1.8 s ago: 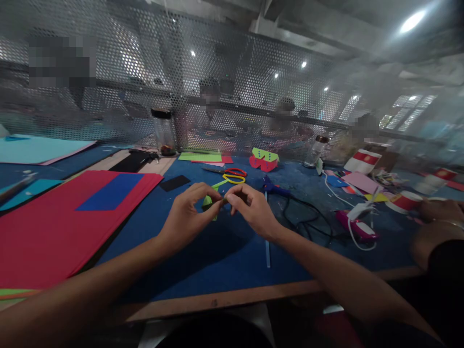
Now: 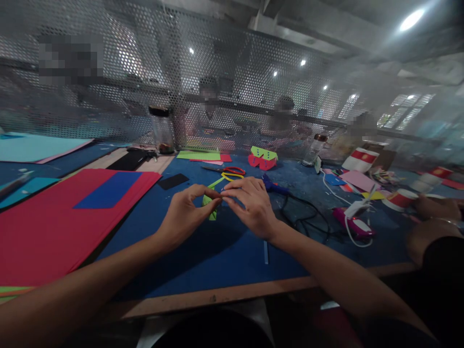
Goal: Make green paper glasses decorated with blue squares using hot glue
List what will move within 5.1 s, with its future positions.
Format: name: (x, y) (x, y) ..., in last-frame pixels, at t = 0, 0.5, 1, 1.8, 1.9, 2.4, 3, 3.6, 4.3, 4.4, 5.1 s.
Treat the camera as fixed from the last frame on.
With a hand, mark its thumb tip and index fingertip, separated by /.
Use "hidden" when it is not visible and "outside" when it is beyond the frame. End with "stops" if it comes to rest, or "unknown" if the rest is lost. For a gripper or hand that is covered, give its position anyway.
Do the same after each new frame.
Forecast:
left hand: (220, 199)/(219, 200) (221, 199)/(219, 199) (221, 198)/(218, 199) (217, 197)/(216, 201) (216, 197)/(215, 201) (219, 199)/(218, 202) (219, 198)/(217, 202) (220, 199)/(219, 203) (209, 183)/(210, 185) (209, 184)/(209, 181) (208, 191)/(208, 184)
right hand: (224, 196)/(221, 196) (225, 198)/(221, 197) (226, 196)/(225, 197) (225, 193)/(227, 198) (225, 194)/(226, 199) (222, 198)/(225, 201) (222, 195)/(227, 200) (221, 198)/(224, 202) (221, 198)/(221, 202) (219, 201)/(221, 206) (216, 211)/(216, 215)

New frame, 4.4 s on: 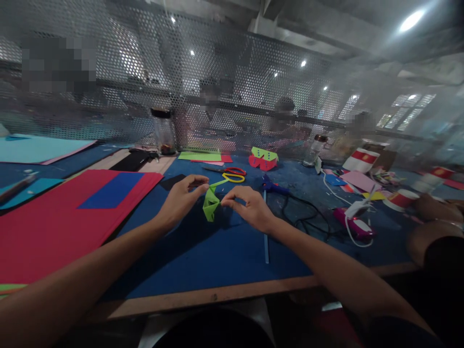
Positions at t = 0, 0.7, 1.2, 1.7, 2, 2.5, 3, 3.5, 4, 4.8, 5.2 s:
green paper glasses: (210, 204) (208, 208) (211, 208) (219, 212) (222, 223) (223, 225) (235, 230) (207, 248) (214, 248) stops
left hand: (210, 185)/(209, 182) (209, 191)/(209, 185) (206, 193)/(211, 191) (209, 194)/(217, 197) (214, 200)/(222, 206) (215, 203)/(223, 208) (221, 199)/(222, 191) (221, 200)/(220, 199) (222, 201)/(221, 203) stops
right hand: (220, 201)/(222, 206) (217, 211)/(217, 215) (221, 200)/(219, 210) (229, 188)/(231, 185) (228, 190)/(229, 183) (224, 196)/(223, 189) (222, 197)/(221, 197) (222, 196)/(222, 197) (222, 197)/(221, 198) (223, 202)/(221, 202) (223, 203)/(221, 204)

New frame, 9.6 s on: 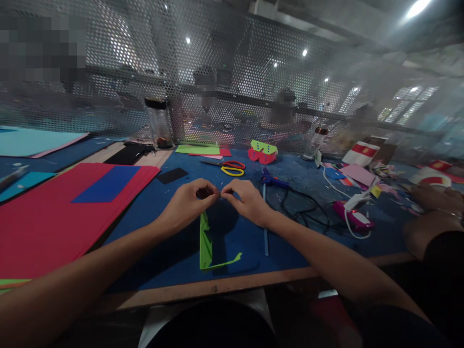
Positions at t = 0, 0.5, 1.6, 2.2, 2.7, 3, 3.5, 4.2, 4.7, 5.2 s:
green paper glasses: (205, 237) (205, 236) (212, 215) (214, 206) (220, 191) (221, 187) (212, 191) (189, 159) (204, 177) (205, 181)
blue hot glue gun: (269, 179) (269, 179) (269, 179) (269, 179) (269, 179) (269, 179) (269, 179) (269, 179) (269, 178) (261, 163)
left hand: (220, 196)/(218, 197) (218, 194)/(218, 195) (203, 183)/(204, 182) (197, 184)/(201, 186) (201, 167)/(204, 174) (202, 170)/(204, 166) (194, 180)/(189, 185) (171, 160)/(165, 162) (185, 172)/(182, 177) (189, 173)/(184, 178)
right hand: (221, 195)/(221, 197) (223, 192)/(222, 194) (238, 180)/(232, 181) (226, 203)/(231, 205) (237, 183)/(239, 188) (238, 180)/(241, 185) (239, 179)/(239, 180) (274, 169)/(271, 164) (278, 182)/(275, 175) (253, 174)/(252, 174)

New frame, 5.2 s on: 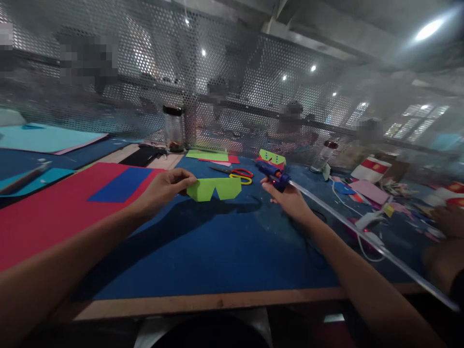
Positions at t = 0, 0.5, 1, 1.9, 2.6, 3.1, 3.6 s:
blue hot glue gun: (275, 175) (252, 197) (249, 200) (249, 200) (249, 200) (250, 200) (255, 194)
right hand: (262, 184)/(261, 183) (243, 207)/(250, 211) (241, 209)/(255, 212) (241, 209)/(257, 212) (239, 209)/(257, 212) (240, 210)/(257, 212) (241, 205)/(244, 208)

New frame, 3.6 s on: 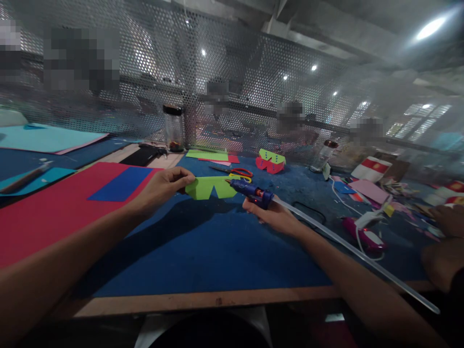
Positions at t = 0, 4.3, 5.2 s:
green paper glasses: (213, 187) (149, 162) (193, 189)
blue hot glue gun: (252, 192) (224, 166) (237, 199)
left hand: (199, 178)/(194, 183) (129, 161)/(126, 164) (175, 179)/(171, 185)
right hand: (241, 204)/(244, 207) (216, 177)/(223, 178) (230, 213)/(233, 210)

